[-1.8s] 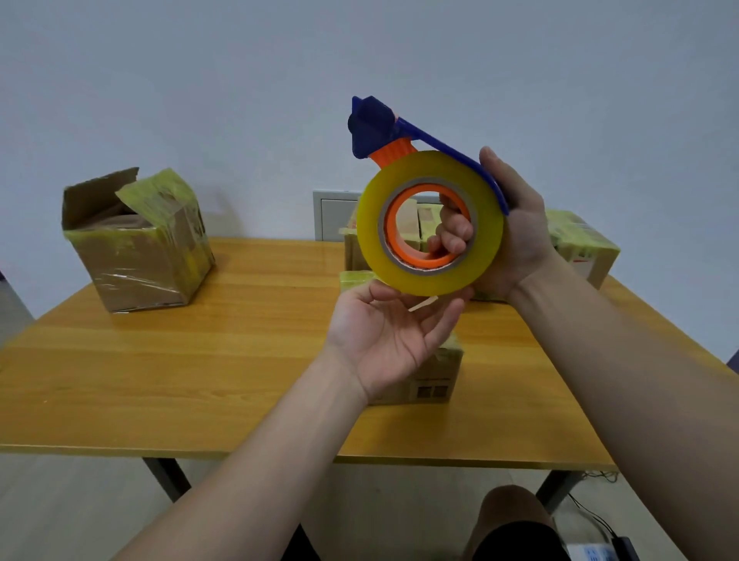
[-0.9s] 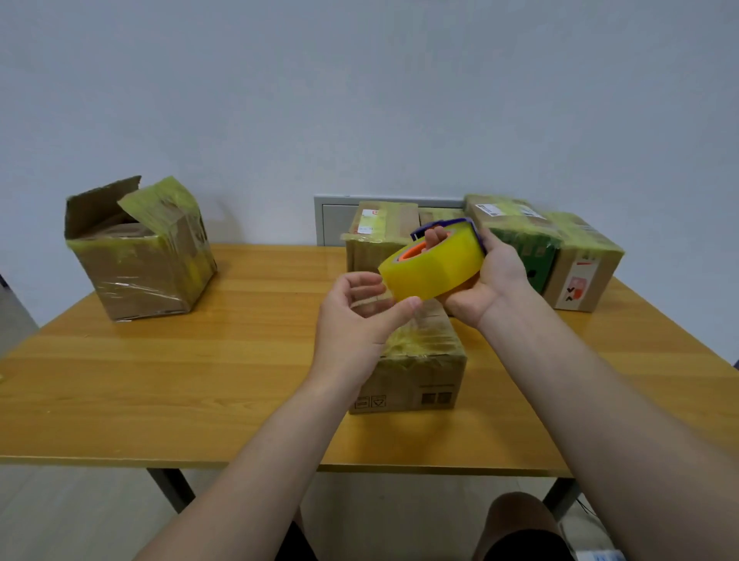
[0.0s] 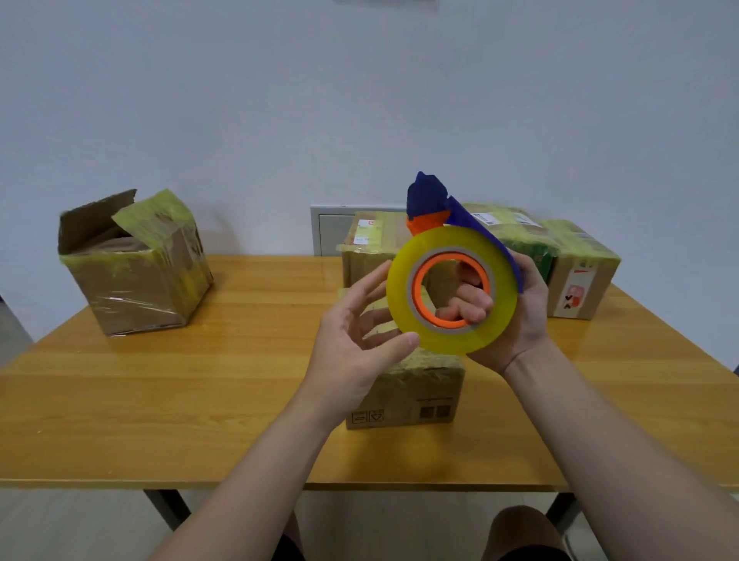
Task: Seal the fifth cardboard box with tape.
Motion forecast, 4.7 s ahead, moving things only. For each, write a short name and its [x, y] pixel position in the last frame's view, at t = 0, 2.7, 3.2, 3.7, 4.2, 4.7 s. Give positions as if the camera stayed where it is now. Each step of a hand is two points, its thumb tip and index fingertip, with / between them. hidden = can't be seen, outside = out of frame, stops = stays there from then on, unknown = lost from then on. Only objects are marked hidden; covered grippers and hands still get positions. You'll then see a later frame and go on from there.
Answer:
blue and orange tape dispenser with yellow tape roll: [450, 275] [503, 309] [491, 318] [467, 310] [442, 304] [444, 309]
left hand: [419, 335]/[393, 264] [499, 359]/[459, 316] [484, 371]/[458, 314] [441, 333]/[420, 275] [380, 315]/[391, 297] [385, 314]/[381, 294]

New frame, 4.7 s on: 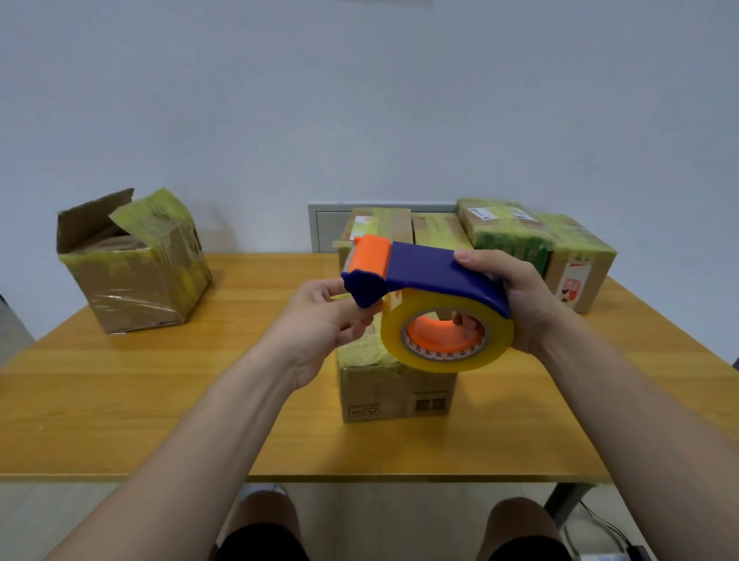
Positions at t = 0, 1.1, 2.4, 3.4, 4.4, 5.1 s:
blue and orange tape dispenser with yellow tape roll: [436, 303] [424, 277] [422, 292] [421, 290] [422, 320] [416, 304]
left hand: [380, 309]/[375, 289] [388, 296]/[406, 302] [371, 321]/[386, 314] [383, 325]/[396, 324] [401, 299]/[406, 265] [359, 295]/[356, 313]
right hand: [453, 261]/[430, 279] [476, 247]/[416, 264] [444, 281]/[427, 294] [448, 282]/[432, 292] [442, 263]/[406, 290] [424, 327]/[420, 299]

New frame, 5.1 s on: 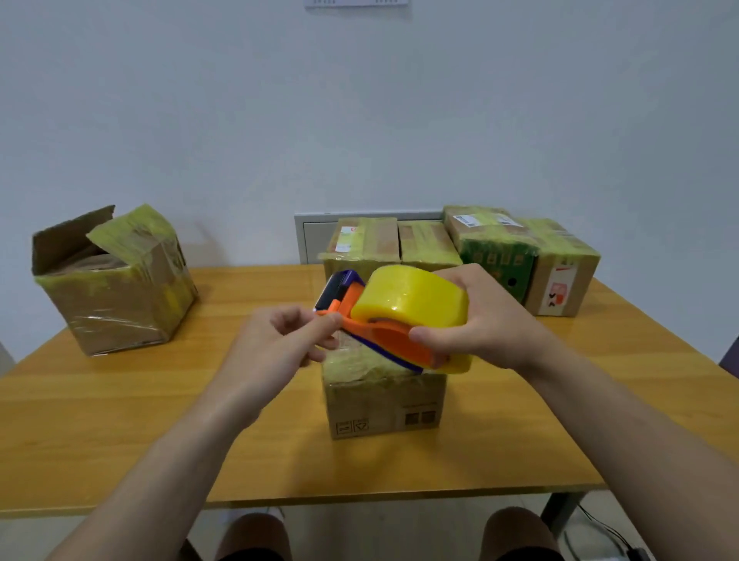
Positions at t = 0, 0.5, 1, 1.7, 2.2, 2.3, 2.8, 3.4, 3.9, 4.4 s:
left hand: [341, 310]/[340, 328] [407, 304]/[394, 281] [410, 296]/[380, 282] [372, 275]/[382, 273] [379, 264]/[377, 264] [376, 267]/[379, 268] [363, 276]/[382, 269] [378, 263]/[379, 265] [377, 304]/[381, 269] [392, 298]/[375, 265]
right hand: [406, 343]/[402, 313] [402, 309]/[389, 308] [402, 296]/[398, 310] [405, 297]/[390, 310] [399, 295]/[394, 307] [399, 294]/[393, 307] [400, 294]/[387, 305] [395, 293]/[393, 306] [397, 295]/[386, 306] [395, 292]/[393, 304]

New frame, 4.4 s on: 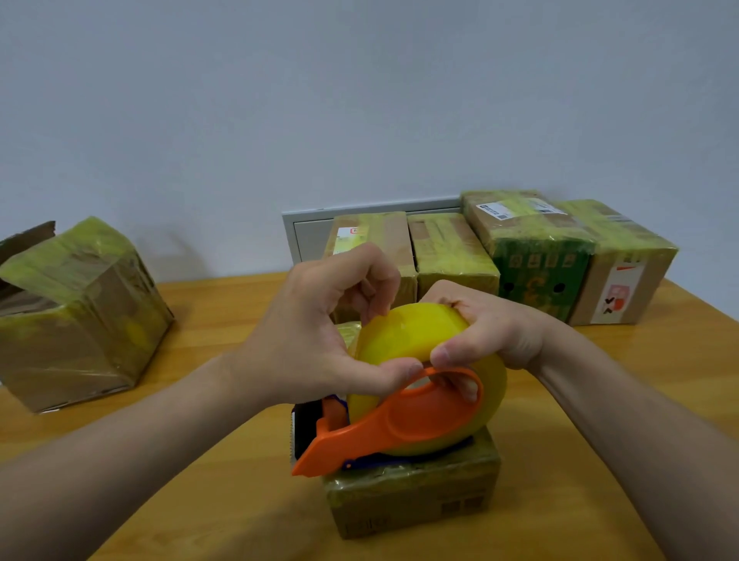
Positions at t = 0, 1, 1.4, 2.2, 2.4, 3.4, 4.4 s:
left hand: [419, 362]/[388, 308] [416, 360]/[392, 306] [412, 365]/[372, 328] [416, 359]/[395, 324] [417, 359]/[400, 328] [418, 349]/[390, 334] [415, 345]/[362, 359]

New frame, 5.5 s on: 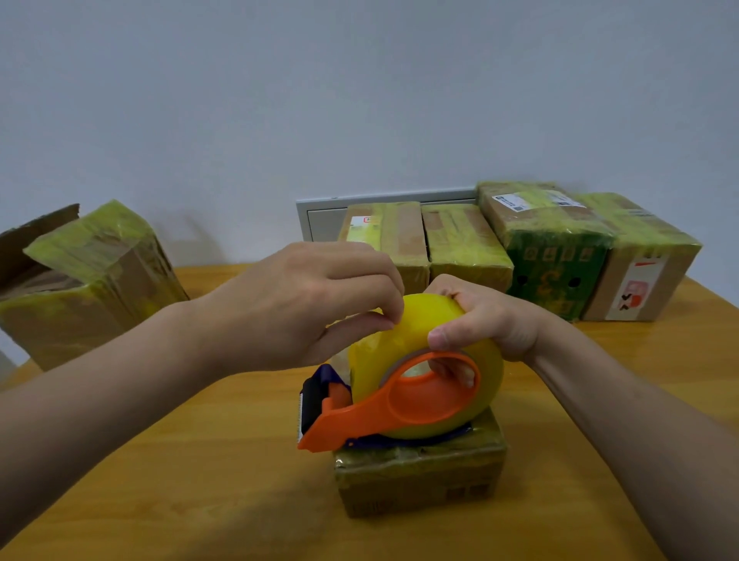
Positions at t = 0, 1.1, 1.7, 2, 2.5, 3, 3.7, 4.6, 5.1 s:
left hand: [389, 307]/[386, 306] [383, 294]/[381, 292] [362, 293]/[371, 312] [369, 311]/[395, 272] [375, 300]/[380, 307] [364, 315]/[371, 304] [354, 355]/[358, 315] [460, 360]/[417, 287] [403, 295]/[397, 298]
right hand: [418, 345]/[411, 353] [422, 337]/[412, 350] [423, 340]/[415, 352] [422, 339]/[409, 351] [421, 341]/[418, 360] [421, 341]/[423, 350] [432, 335]/[425, 352] [400, 298]/[372, 332] [420, 353]/[396, 369]

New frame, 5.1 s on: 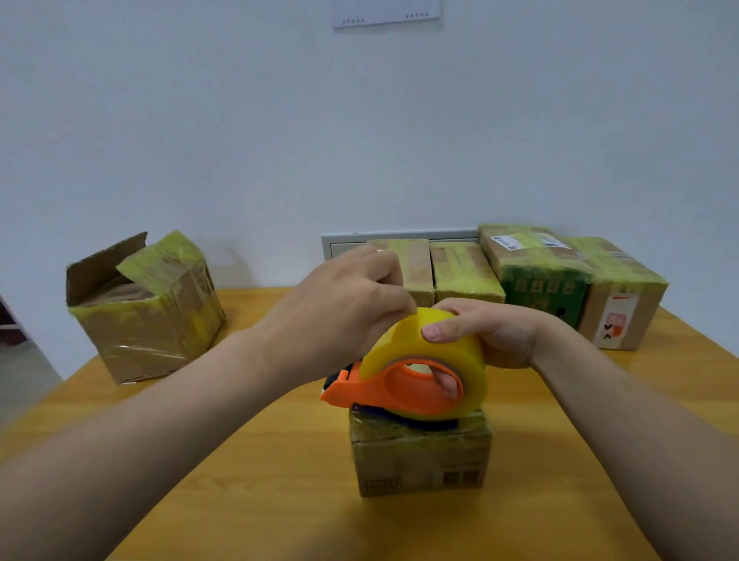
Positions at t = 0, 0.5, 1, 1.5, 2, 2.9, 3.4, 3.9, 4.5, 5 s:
blue and orange tape dispenser with yellow tape roll: [413, 368] [417, 366] [425, 365] [428, 364] [413, 367] [391, 344] [457, 334] [489, 346] [551, 394] [543, 411]
left hand: [409, 304]/[405, 308] [400, 346]/[381, 328] [410, 349]/[366, 341] [416, 348]/[367, 354] [398, 353]/[366, 305] [370, 303]/[343, 265] [393, 269]/[356, 240] [369, 254]/[322, 239] [345, 375]/[313, 377] [337, 417]/[316, 431]
right hand: [419, 339]/[403, 360] [422, 322]/[415, 349] [437, 325]/[424, 345] [440, 318]/[433, 348] [419, 321]/[411, 326] [377, 393]/[399, 362] [465, 335]/[441, 338] [510, 319]/[464, 356] [512, 355]/[529, 382] [498, 391]/[516, 399]

